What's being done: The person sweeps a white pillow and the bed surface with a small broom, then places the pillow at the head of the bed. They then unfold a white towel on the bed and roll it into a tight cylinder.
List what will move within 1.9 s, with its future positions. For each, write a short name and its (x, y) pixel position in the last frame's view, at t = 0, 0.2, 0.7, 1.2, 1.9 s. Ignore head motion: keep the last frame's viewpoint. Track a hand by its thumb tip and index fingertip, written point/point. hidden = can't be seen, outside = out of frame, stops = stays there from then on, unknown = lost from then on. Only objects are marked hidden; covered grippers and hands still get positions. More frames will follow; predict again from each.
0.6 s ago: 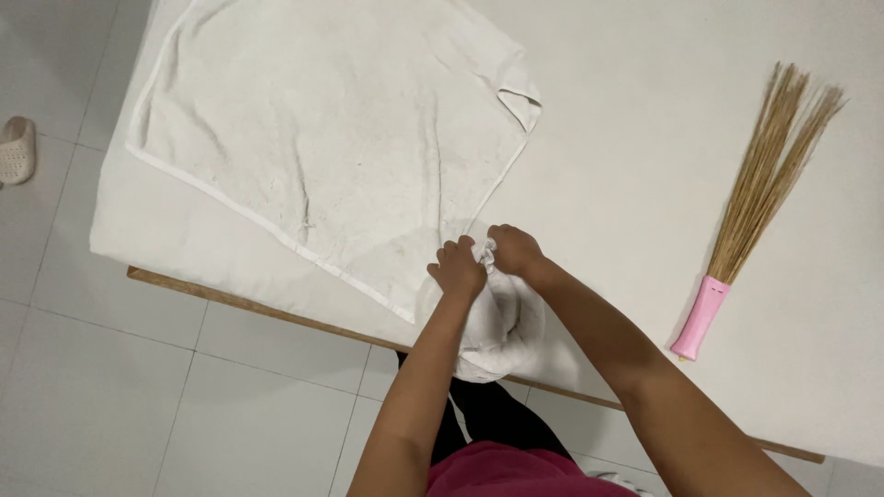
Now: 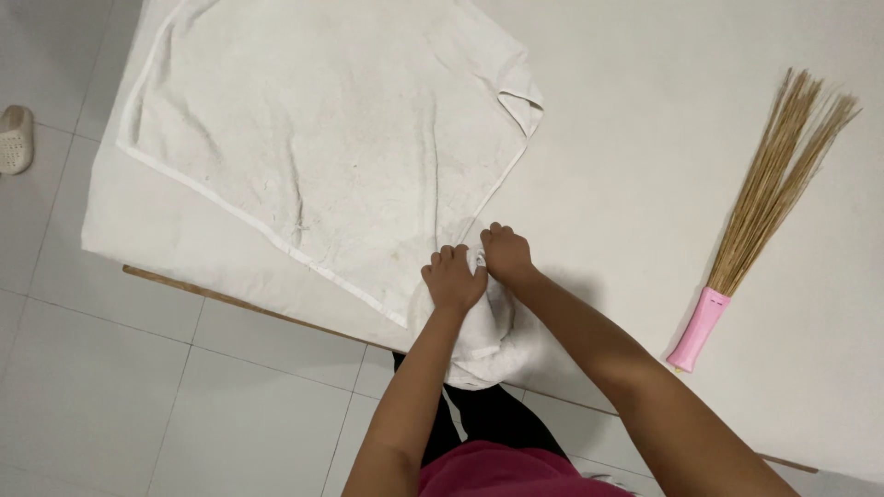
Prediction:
right hand: (491, 252)/(490, 242) (492, 261)/(494, 246) (506, 257)/(506, 237) (496, 276)/(495, 251) (497, 263)/(502, 256)

